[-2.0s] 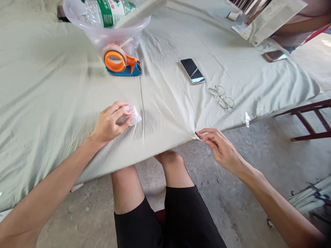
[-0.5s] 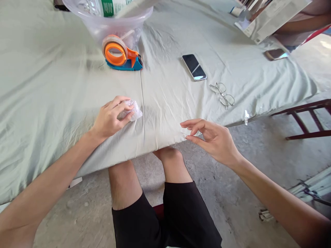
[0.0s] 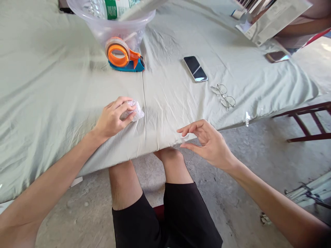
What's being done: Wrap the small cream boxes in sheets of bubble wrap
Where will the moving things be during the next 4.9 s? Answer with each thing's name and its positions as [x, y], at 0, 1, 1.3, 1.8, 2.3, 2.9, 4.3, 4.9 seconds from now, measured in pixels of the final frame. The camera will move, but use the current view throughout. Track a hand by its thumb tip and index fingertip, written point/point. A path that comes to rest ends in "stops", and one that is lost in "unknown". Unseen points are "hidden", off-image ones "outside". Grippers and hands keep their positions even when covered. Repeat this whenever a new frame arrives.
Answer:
strip of clear tape: [183, 138] [181, 143] [180, 143] [171, 137] [144, 123] [145, 118] [142, 117] [146, 115]
left hand: [133, 111]/[133, 110] [132, 111]/[132, 110] [132, 112]/[133, 110] [134, 109]/[135, 105] [144, 120]/[143, 116] [142, 116]/[140, 119] [143, 117]/[141, 119] [138, 112]/[136, 109]
right hand: [178, 144]/[190, 135] [179, 138]/[182, 122] [178, 134]/[180, 127] [166, 128]/[172, 124] [142, 112]/[148, 111] [173, 107]/[180, 105] [140, 121]/[141, 118] [145, 115]/[149, 121]

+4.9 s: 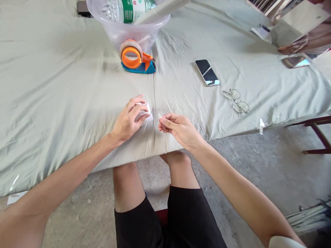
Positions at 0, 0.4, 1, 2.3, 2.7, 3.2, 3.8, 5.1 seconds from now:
sheet of bubble wrap: [143, 113] [143, 112] [142, 110] [148, 114] [148, 112] [151, 110] [149, 112] [148, 113]
strip of clear tape: [158, 117] [149, 119] [149, 113] hidden hidden hidden hidden hidden
left hand: [149, 114]/[147, 111] [149, 114]/[147, 114] [145, 119]/[145, 101] [138, 115]/[143, 117] [147, 112]/[146, 110] [154, 118]/[151, 114] [150, 113]/[146, 108] [148, 114]/[151, 99]
right hand: [157, 118]/[160, 123] [147, 126]/[148, 129] [155, 116]/[157, 122] [160, 132]/[160, 136] [160, 129]/[160, 132] [155, 130]/[156, 133] [148, 113]/[149, 114] [148, 115]/[149, 112]

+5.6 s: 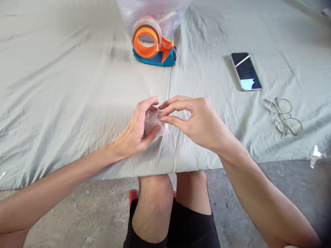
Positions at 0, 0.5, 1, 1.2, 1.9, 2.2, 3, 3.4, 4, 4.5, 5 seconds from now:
sheet of bubble wrap: [155, 122] [155, 122] [157, 125] [158, 124] [154, 124] [154, 124] [160, 122] [160, 120] [141, 97] [146, 96] [143, 91]
left hand: [161, 129]/[161, 99] [160, 129]/[160, 96] [157, 127]/[162, 98] [155, 126]/[162, 98] [138, 111]/[145, 87] [139, 72]/[141, 81] [164, 130]/[174, 109] [168, 136]/[167, 94] [147, 103]/[143, 81] [137, 101]/[150, 82] [143, 100]/[144, 75]
right hand: [159, 116]/[159, 122] [157, 114]/[157, 118] [156, 118]/[157, 108] [159, 117]/[154, 110] [157, 68]/[162, 83] [164, 67]/[165, 82] [168, 74]/[165, 84] [167, 74]/[164, 83] [152, 95]/[142, 83] [153, 91]/[146, 91] [160, 86]/[155, 92]

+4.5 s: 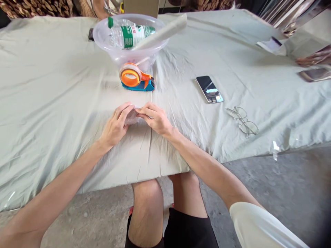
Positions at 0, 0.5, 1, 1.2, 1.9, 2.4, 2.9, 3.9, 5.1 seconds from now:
strip of clear tape: hidden [141, 112] [139, 114] [138, 109] [166, 145] [186, 170] [190, 162] stops
left hand: [127, 119]/[134, 106] [131, 118]/[130, 101] [135, 120]/[132, 102] [134, 117]/[134, 108] [130, 114]/[132, 108] [132, 117]/[132, 109] [132, 117]/[131, 108] [135, 121]/[133, 108] [131, 119]/[133, 108]
right hand: [138, 112]/[133, 111] [141, 108]/[139, 112] [141, 110]/[135, 111] [141, 107]/[132, 106] [153, 142]/[145, 150] [189, 171]/[185, 171] [181, 162]/[184, 153] unknown

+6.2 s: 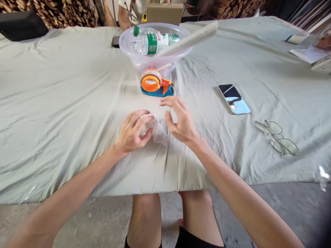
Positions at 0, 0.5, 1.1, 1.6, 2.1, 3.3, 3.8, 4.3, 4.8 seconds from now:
sheet of bubble wrap: [153, 128] [155, 126] [158, 126] [159, 122] [157, 128] [150, 112] [160, 131] [163, 133] [160, 138]
small white and red cream box: hidden hidden hidden hidden hidden [158, 122] [168, 116] [163, 118] [157, 117]
left hand: [149, 128]/[153, 118] [152, 130]/[156, 114] [151, 128]/[154, 118] [151, 117]/[147, 121] [152, 129]/[151, 111] [143, 125]/[142, 117] [143, 150]/[148, 117] [153, 136]/[152, 114] [154, 142]/[151, 108]
right hand: [165, 113]/[156, 107] [154, 128]/[148, 112] [159, 122]/[156, 122] [167, 116]/[166, 122] [165, 129]/[169, 128] [156, 126]/[157, 119] [164, 114]/[166, 113] [159, 118]/[163, 114] [158, 124]/[155, 108]

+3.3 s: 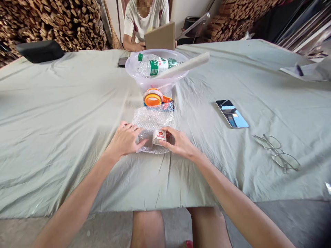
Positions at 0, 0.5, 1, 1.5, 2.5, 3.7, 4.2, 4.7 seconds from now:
sheet of bubble wrap: [152, 129] [162, 146] [164, 148] [162, 153] stops
small white and red cream box: [160, 137] [168, 132] [164, 133] [158, 132] [160, 135] [159, 136] [158, 138] [158, 139]
left hand: [145, 139]/[144, 131] [146, 164]/[150, 131] [155, 149]/[154, 128] [156, 156]/[153, 123] [144, 135]/[145, 124] [152, 143]/[155, 130] [152, 144]/[154, 131] [152, 142]/[153, 128]
right hand: [157, 141]/[159, 133] [165, 130]/[166, 128] [160, 133]/[164, 129] [159, 138]/[156, 123] [156, 142]/[154, 128] unknown

